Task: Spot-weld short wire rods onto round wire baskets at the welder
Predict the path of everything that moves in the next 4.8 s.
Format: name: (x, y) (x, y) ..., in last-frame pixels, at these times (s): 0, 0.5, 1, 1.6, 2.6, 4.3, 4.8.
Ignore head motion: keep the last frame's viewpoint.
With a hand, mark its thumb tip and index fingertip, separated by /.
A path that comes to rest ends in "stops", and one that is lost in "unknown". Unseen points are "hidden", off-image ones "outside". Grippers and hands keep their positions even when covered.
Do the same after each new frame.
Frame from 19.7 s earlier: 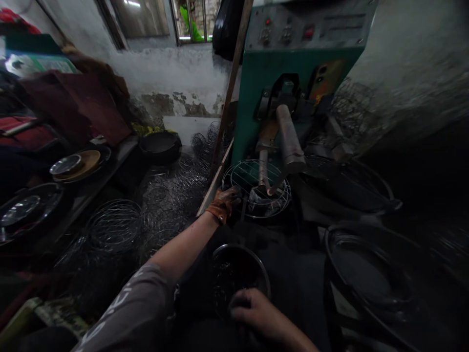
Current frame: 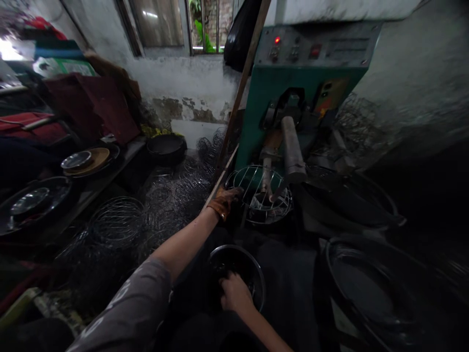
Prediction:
short wire rod: hidden hidden hidden hidden (270, 217) (275, 204) hidden
right hand: (226, 296)/(219, 287) (227, 293)/(218, 277) (226, 295)/(218, 286) (220, 308)/(221, 303) (265, 215)/(268, 218) (272, 207)/(272, 209) (262, 228)/(260, 225)

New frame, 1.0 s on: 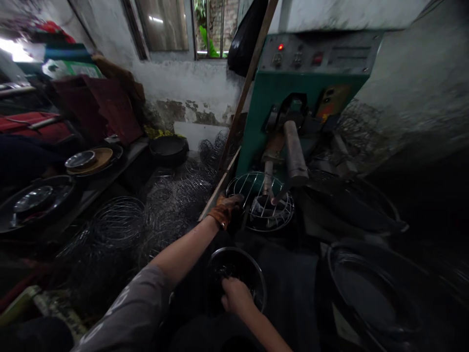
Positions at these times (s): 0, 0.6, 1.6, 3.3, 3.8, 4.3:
round wire basket: (259, 199) (258, 198) (261, 196) hidden (264, 189) (265, 191)
short wire rod: hidden hidden (271, 220) (276, 208) hidden hidden
right hand: (226, 298)/(218, 289) (221, 311)/(221, 306) (266, 218)/(269, 222) (272, 210)/(273, 212) (263, 232)/(261, 228) (228, 300)/(218, 289)

